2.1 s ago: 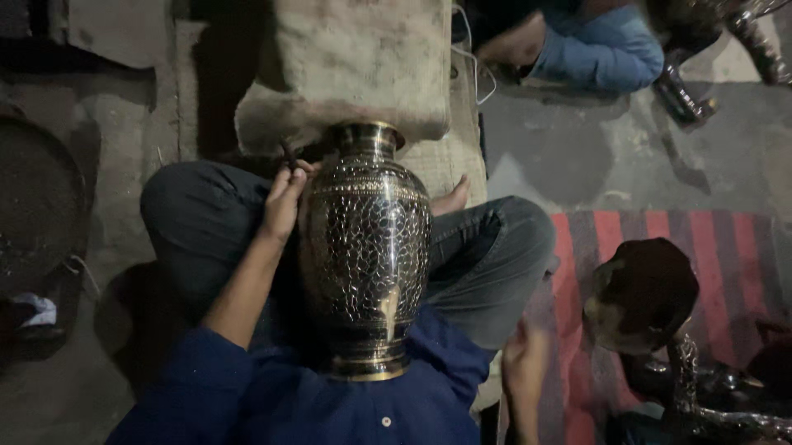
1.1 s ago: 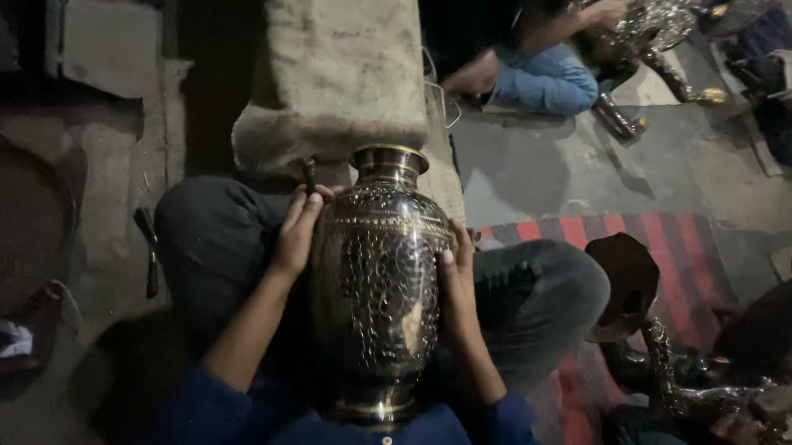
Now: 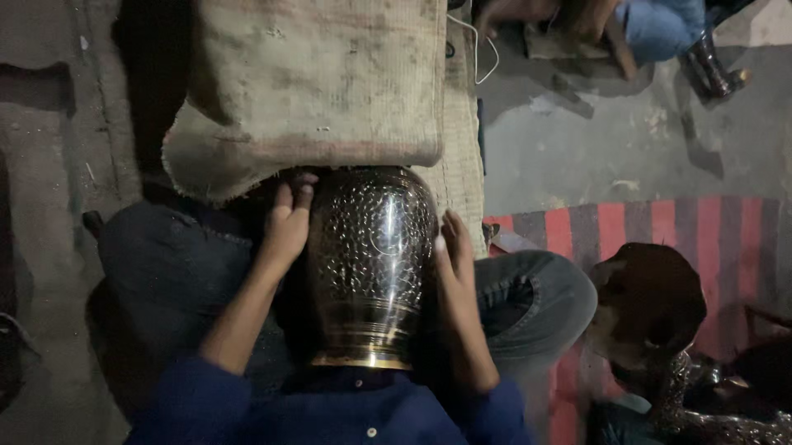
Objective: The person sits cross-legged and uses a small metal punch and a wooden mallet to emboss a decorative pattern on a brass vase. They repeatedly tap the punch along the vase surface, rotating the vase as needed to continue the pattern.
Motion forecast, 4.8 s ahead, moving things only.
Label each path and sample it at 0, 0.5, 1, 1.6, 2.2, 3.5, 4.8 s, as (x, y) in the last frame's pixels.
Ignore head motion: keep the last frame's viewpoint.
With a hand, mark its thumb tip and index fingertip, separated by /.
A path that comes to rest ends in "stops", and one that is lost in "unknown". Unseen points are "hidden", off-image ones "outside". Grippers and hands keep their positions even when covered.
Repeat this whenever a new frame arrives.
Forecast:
engraved black and brass vase: (369, 253) (368, 245) (372, 242) stops
small metal punch: (297, 185) (305, 227) (294, 191) (312, 241) (367, 231) (382, 256) (405, 265)
wooden mallet stick: hidden hidden hidden hidden (630, 379) (505, 219) (512, 318)
left hand: (318, 163)/(316, 153) (319, 202)/(322, 188) (309, 155)/(317, 142) (323, 255)/(326, 227) (381, 273)/(382, 238) (397, 279)/(393, 238) (394, 298)/(419, 255)
right hand: (439, 227)/(450, 196) (409, 374)/(431, 309) (397, 364)/(386, 305) (492, 364)/(511, 341) (580, 381)/(601, 365) (570, 281)/(538, 203) (536, 379)/(548, 325)

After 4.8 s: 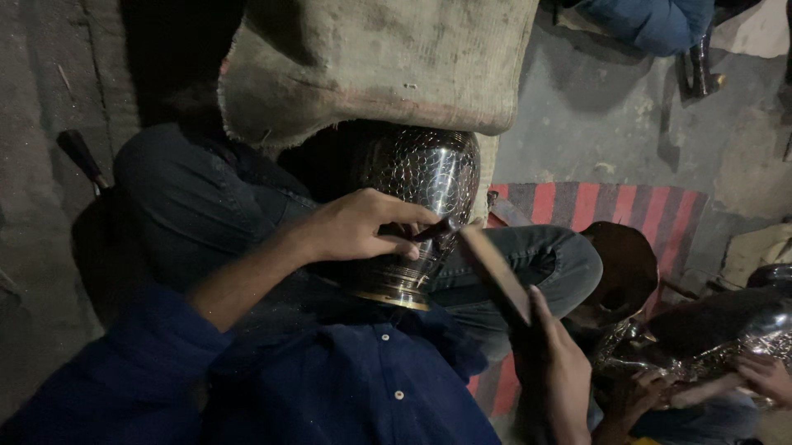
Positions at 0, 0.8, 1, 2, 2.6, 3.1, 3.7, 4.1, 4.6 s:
small metal punch: (433, 230) (404, 219) (393, 213) (385, 217) (376, 222) (395, 218) (446, 238) (454, 270) (416, 225)
wooden mallet stick: (505, 282) (496, 208) (468, 173) (465, 130) (475, 183) (503, 178) (535, 272) (552, 348) (531, 248)
left hand: (420, 261)/(447, 222) (415, 245)/(420, 203) (407, 242)/(401, 211) (407, 245)/(394, 226) (403, 244)/(385, 227) (415, 244)/(398, 226) (430, 261)/(456, 226) (418, 276)/(457, 264) (413, 248)/(424, 208)
right hand: (520, 335)/(537, 291) (558, 241)/(550, 182) (549, 220)/(523, 159) (548, 195)/(511, 122) (577, 200)/(520, 149) (589, 221)/(567, 163) (559, 316)/(582, 266) (523, 348)/(549, 317) (537, 300)/(571, 251)

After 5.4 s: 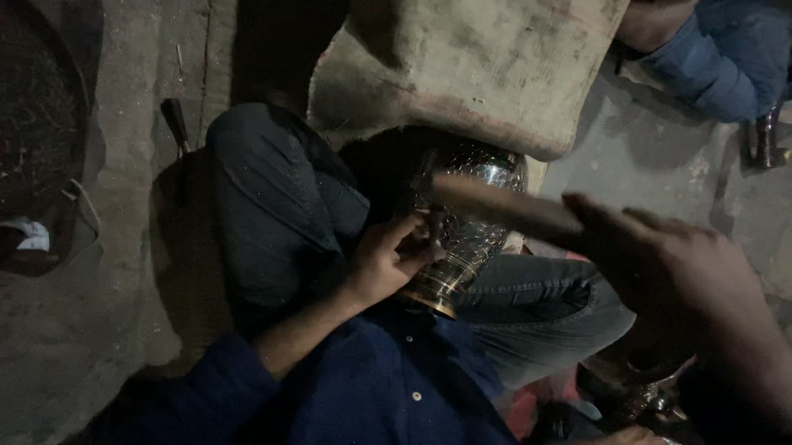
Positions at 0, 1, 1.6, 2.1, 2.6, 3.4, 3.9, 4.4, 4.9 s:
small metal punch: (433, 226) (415, 220) (426, 226) (387, 211) (315, 148) (287, 167) (282, 171) (271, 170) (268, 172)
wooden mallet stick: (520, 213) (533, 218) (518, 247) (482, 285) (423, 331) (459, 329) stops
left hand: (444, 251)/(439, 220) (438, 248)/(423, 223) (428, 254)/(429, 218) (395, 235)/(402, 212) (345, 176)/(342, 138) (317, 183)/(311, 153) (319, 185)/(309, 157) (302, 192)/(293, 165) (299, 193)/(292, 167)
right hand: (599, 266)/(590, 198) (592, 250)/(586, 185) (557, 298)/(559, 241) (492, 352)/(514, 299) (421, 391)/(445, 336) (578, 215)/(592, 193) (529, 141)/(547, 130) (528, 140)/(529, 134) (556, 139)/(549, 134)

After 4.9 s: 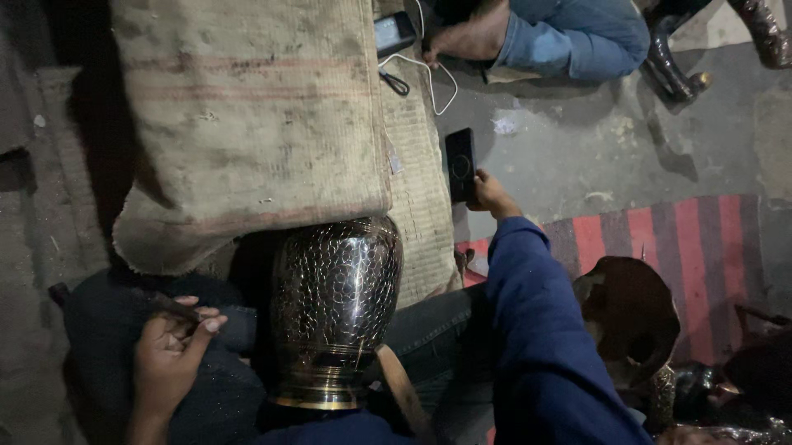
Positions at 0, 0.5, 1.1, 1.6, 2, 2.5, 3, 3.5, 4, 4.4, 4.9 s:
engraved black and brass vase: (334, 300) (334, 300) (334, 300) (334, 300) (314, 291) (348, 263) (327, 293) (336, 281) stops
small metal punch: (177, 308) (180, 306) (190, 321) (181, 365) hidden hidden hidden (151, 327) (358, 292) (384, 312) (410, 336)
wooden mallet stick: (405, 394) (405, 394) (405, 394) hidden hidden hidden hidden (430, 373) (496, 352) (504, 384) (486, 395)
dark smartphone with ring on case: (460, 164) (464, 166) (501, 91) (186, 320) (9, 433) hidden hidden hidden hidden hidden hidden
left hand: (215, 314)/(203, 293) (221, 311)/(204, 288) (214, 311)/(214, 296) (225, 354)/(203, 303) (15, 404)/outside (210, 438)/(191, 435) (200, 435)/(164, 431) (163, 336)/(174, 308) (362, 329)/(370, 283) (381, 349)/(406, 305) (384, 356)/(421, 329)
right hand: (461, 160)/(458, 157) (457, 178)/(467, 158) (506, 128)/(508, 98) (304, 343)/(279, 310) (309, 369)/(279, 342) (387, 327)/(376, 302) (385, 360)/(369, 327) (440, 419)/(455, 372) (490, 417)/(496, 392) (450, 438)/(489, 401) outside/(495, 421)

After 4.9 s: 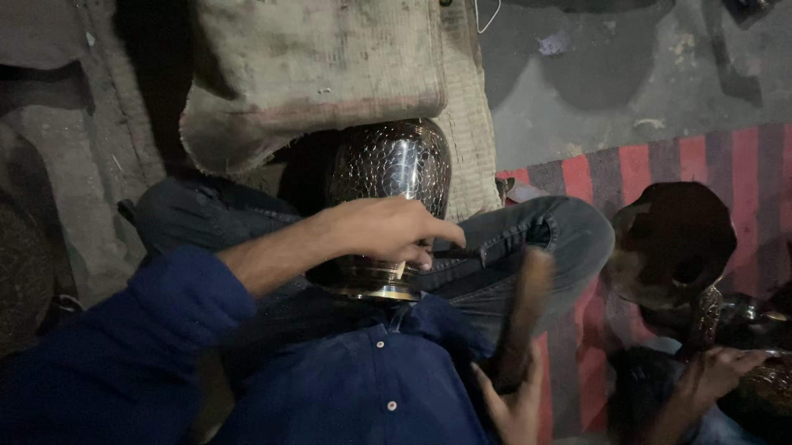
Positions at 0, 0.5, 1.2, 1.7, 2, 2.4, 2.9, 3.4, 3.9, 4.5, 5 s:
small metal punch: (455, 252) (462, 269) (453, 276) (453, 279) (450, 279) (442, 279) (438, 251) (451, 231) (440, 246) (458, 268) (461, 254)
wooden mallet stick: (522, 321) (521, 329) (498, 327) (512, 335) (541, 352) (544, 354) (520, 322) (558, 295) (551, 294) (516, 325) (525, 295)
left hand: (431, 270)/(467, 246) (428, 279)/(466, 267) (422, 284)/(461, 274) (420, 285)/(458, 273) (415, 283)/(452, 275) (408, 284)/(447, 276) (418, 266)/(447, 244) (431, 261)/(450, 222) (433, 270)/(461, 242) (432, 282)/(466, 266) (433, 270)/(463, 247)
right hand: (482, 372)/(532, 343) (479, 378)/(527, 338) (480, 368)/(527, 332) (483, 374)/(531, 335) (489, 380)/(539, 343) (501, 385)/(536, 338) (502, 374)/(544, 335) (520, 341)/(556, 304) (523, 354)/(546, 304) (487, 373)/(528, 337) (515, 347)/(552, 303)

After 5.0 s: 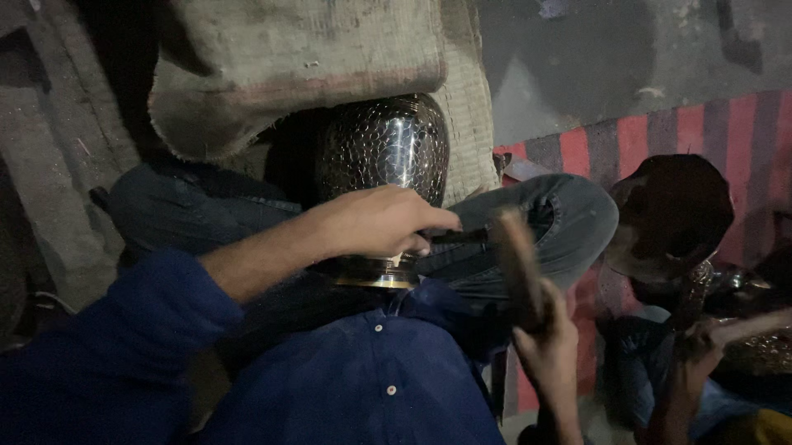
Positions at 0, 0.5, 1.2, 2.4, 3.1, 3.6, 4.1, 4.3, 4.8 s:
small metal punch: (459, 236) (444, 230) (452, 234) (452, 261) (448, 236) (429, 226) (440, 268) (440, 274) (446, 238)
wooden mallet stick: (521, 272) (526, 262) (529, 291) (546, 314) (587, 273) (568, 255) (536, 323) (550, 342) (568, 280)
left hand: (431, 253)/(461, 229) (428, 250)/(455, 221) (427, 255)/(461, 225) (419, 269)/(454, 254) (420, 253)/(448, 228) (416, 247)/(437, 215) (409, 270)/(448, 257) (408, 274)/(448, 265) (419, 255)/(452, 232)
right hand: (511, 324)/(548, 279) (531, 323)/(555, 270) (504, 341)/(546, 304) (511, 337)/(546, 304) (530, 328)/(559, 280) (553, 311)/(575, 255) (518, 338)/(545, 315) (507, 337)/(537, 313) (527, 321)/(574, 281)

